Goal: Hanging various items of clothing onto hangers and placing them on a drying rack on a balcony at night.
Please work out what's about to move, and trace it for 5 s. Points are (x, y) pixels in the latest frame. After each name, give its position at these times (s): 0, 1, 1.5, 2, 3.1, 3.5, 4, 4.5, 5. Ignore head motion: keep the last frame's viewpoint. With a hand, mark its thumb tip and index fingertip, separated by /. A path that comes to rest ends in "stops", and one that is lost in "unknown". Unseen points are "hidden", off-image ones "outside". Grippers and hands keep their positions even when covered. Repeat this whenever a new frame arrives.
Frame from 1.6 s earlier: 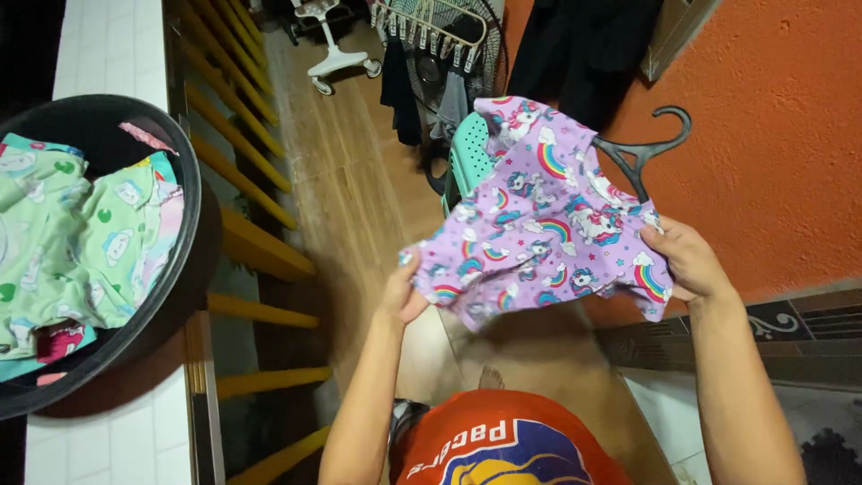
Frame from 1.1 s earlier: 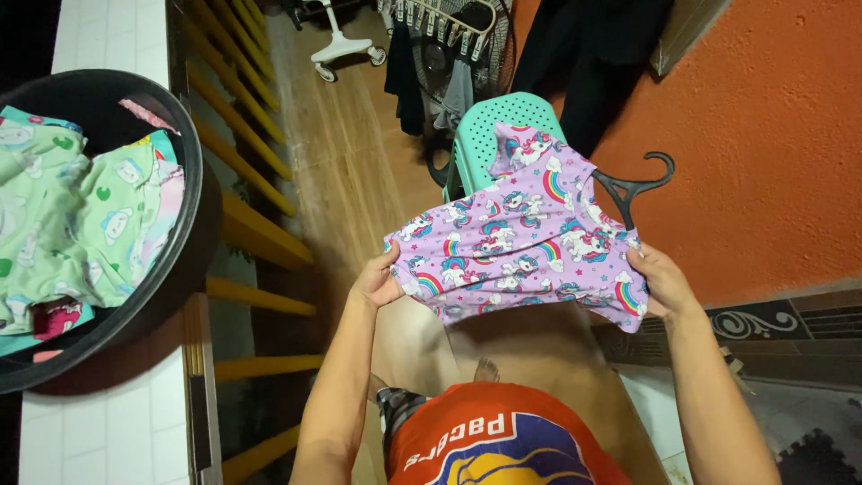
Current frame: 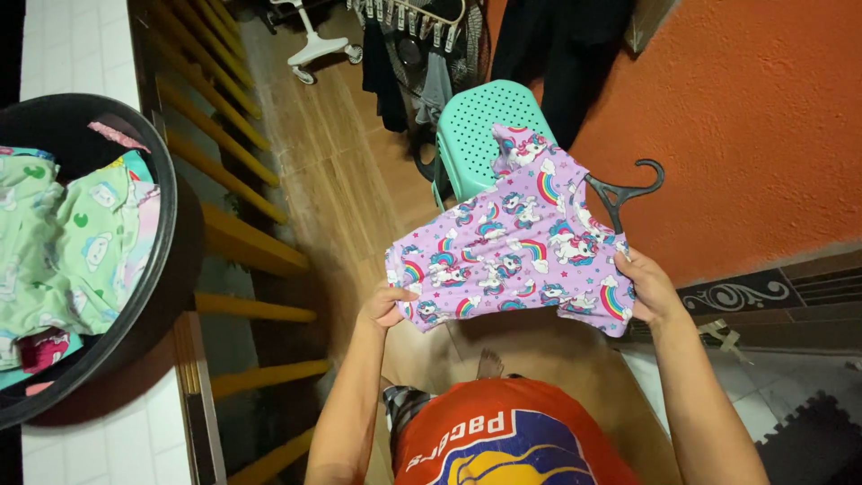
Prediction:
purple unicorn shirt on a black hanger: (523, 245) (440, 213) (474, 155) (499, 219) (425, 238) (404, 232) (395, 220) (421, 163) (439, 35)
left hand: (415, 296)/(430, 264) (495, 224)/(461, 202) (479, 190)/(486, 185) (478, 206)/(484, 193) (331, 238)/(341, 233) (318, 231)/(328, 226) (391, 202)/(403, 201) (443, 169)/(430, 148) outside
right hand: (616, 253)/(595, 245) (497, 261)/(491, 245) (457, 304)/(454, 293) (510, 290)/(510, 259) (588, 224)/(516, 225) (602, 226)/(541, 211) (479, 223)/(481, 206) (477, 190)/(476, 182) outside

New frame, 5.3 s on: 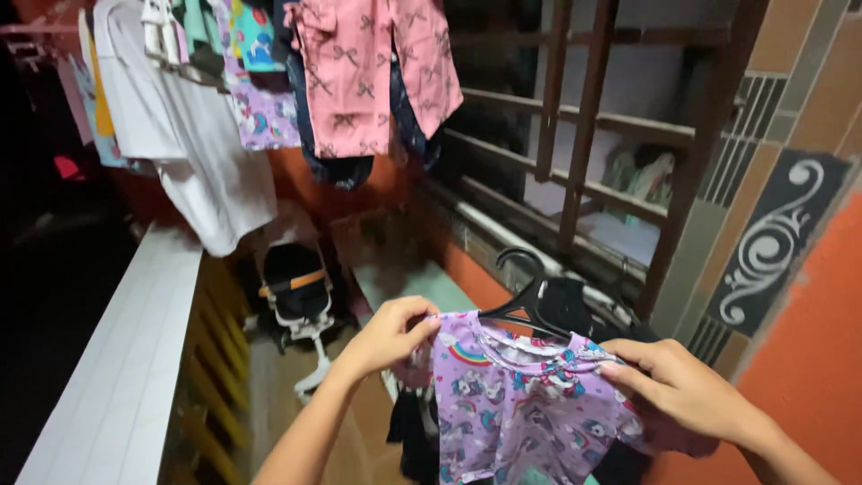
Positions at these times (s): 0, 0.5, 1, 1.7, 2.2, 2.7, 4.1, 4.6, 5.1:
purple unicorn shirt on a black hanger: (525, 404) (473, 219) (425, 131) outside outside (383, 6) hidden hidden hidden
left hand: (437, 324)/(437, 322) (445, 151)/(426, 110) (432, 44)/(450, 21) outside outside outside outside outside outside
right hand: (600, 368)/(588, 358) (527, 182)/(529, 166) (418, 70)/(425, 53) outside outside outside unknown

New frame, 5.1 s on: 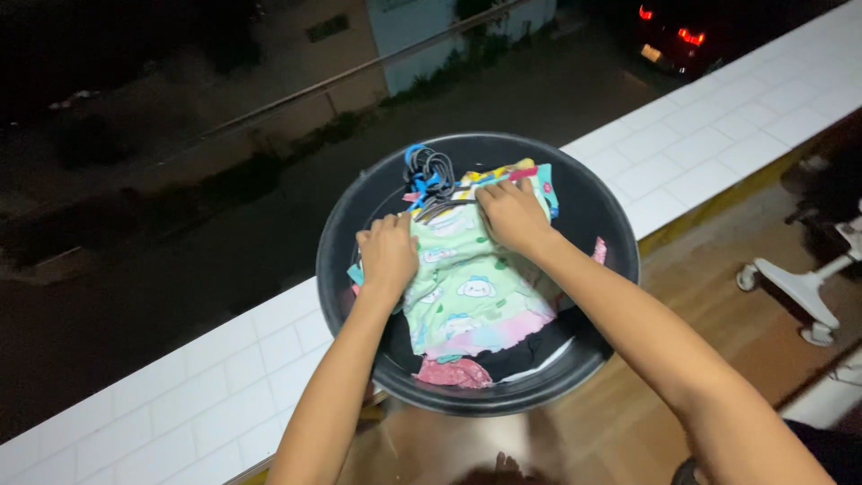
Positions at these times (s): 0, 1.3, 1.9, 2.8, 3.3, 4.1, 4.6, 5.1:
light green cartoon-print shirt on a dark hanger: (465, 269) outside outside outside outside outside outside outside
left hand: (415, 238)/(407, 214) (509, 429)/(530, 409) outside outside outside outside outside outside
right hand: (483, 211)/(481, 194) outside outside outside outside outside outside outside

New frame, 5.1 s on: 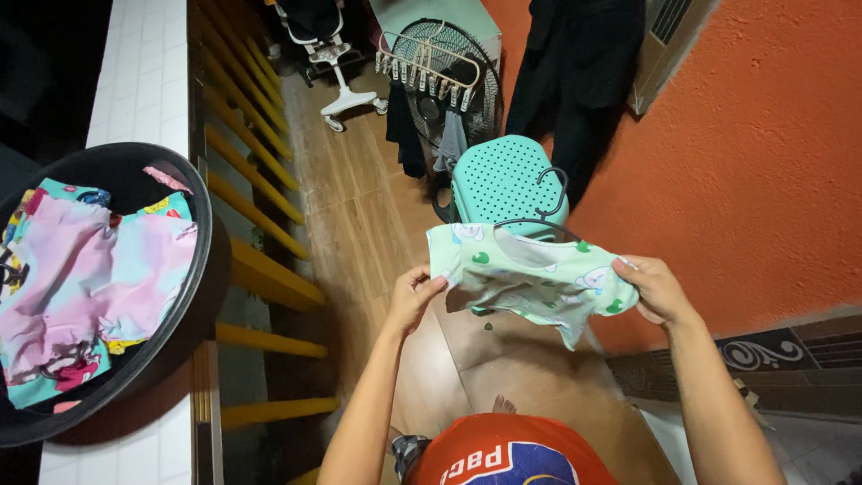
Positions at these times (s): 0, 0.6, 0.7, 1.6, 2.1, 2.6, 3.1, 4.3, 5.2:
light green cartoon-print shirt on a dark hanger: (528, 279) (524, 283) (523, 285) (523, 291) (510, 309) (499, 292) (493, 297) (503, 303) (529, 264)
left hand: (444, 281)/(444, 275) (435, 271)/(433, 277) (434, 271)/(433, 277) (429, 272)/(429, 249) (441, 289)/(457, 286) (422, 281)/(440, 278) (411, 275)/(429, 273) (431, 281)/(443, 283) (441, 272)/(446, 271)
right hand: (617, 262)/(596, 265) (618, 262)/(596, 267) (618, 262)/(597, 267) (591, 273)/(579, 280) (592, 276)/(579, 285) (603, 263)/(592, 269) (584, 289)/(580, 242) (554, 292)/(542, 283) (610, 277)/(593, 281)

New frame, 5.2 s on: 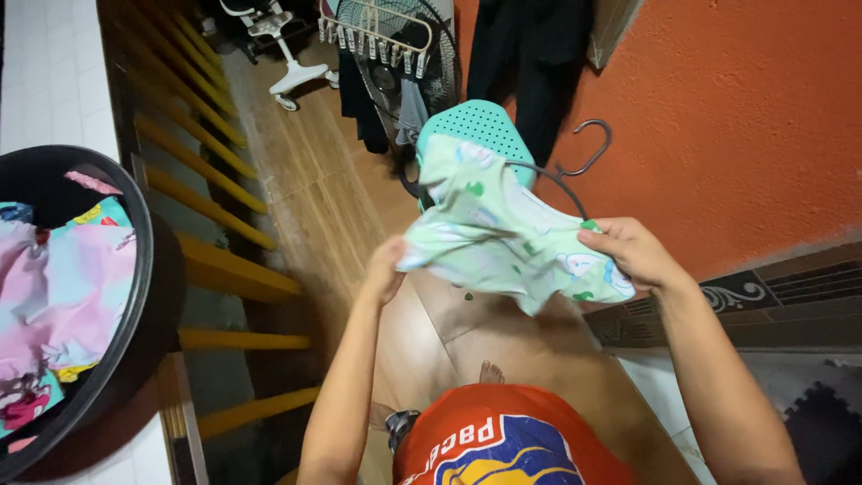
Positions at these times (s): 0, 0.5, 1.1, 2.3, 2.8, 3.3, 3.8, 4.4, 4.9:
light green cartoon-print shirt on a dark hanger: (501, 232) (510, 229) (504, 220) (527, 232) (507, 249) (496, 246) (526, 227) (526, 235) (536, 227)
left hand: (413, 250)/(418, 247) (416, 262)/(419, 233) (401, 242)/(414, 243) (443, 256)/(464, 237) (414, 265)/(418, 235) (398, 262)/(408, 240) (467, 275)/(500, 257) (459, 302)/(455, 257) (425, 291)/(421, 263)
right hand: (582, 238)/(565, 244) (591, 235)/(573, 241) (594, 232)/(575, 238) (616, 245)/(594, 247) (601, 250)/(582, 254) (586, 246)/(566, 251) (588, 227)/(562, 230) (603, 238)/(578, 238) (592, 229)/(569, 233)

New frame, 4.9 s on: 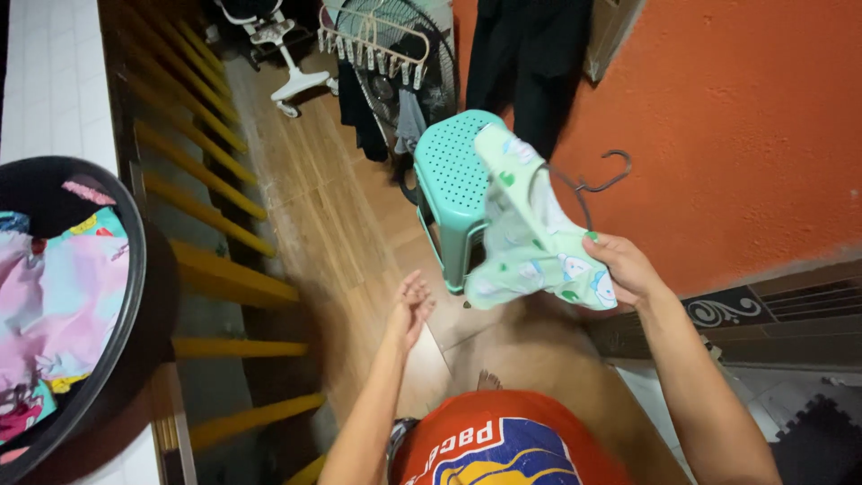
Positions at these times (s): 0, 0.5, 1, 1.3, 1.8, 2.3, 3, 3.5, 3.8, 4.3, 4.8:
light green cartoon-print shirt on a dark hanger: (532, 236) (516, 275) (480, 230) (416, 140) outside outside outside outside outside stops
left hand: (422, 298)/(418, 269) (430, 219)/(436, 221) (430, 209)/(425, 194) (456, 148)/(448, 136) outside outside unknown
right hand: (587, 238)/(565, 242) (573, 242)/(562, 255) (529, 223)/(527, 233) (442, 168)/(438, 150) outside outside unknown

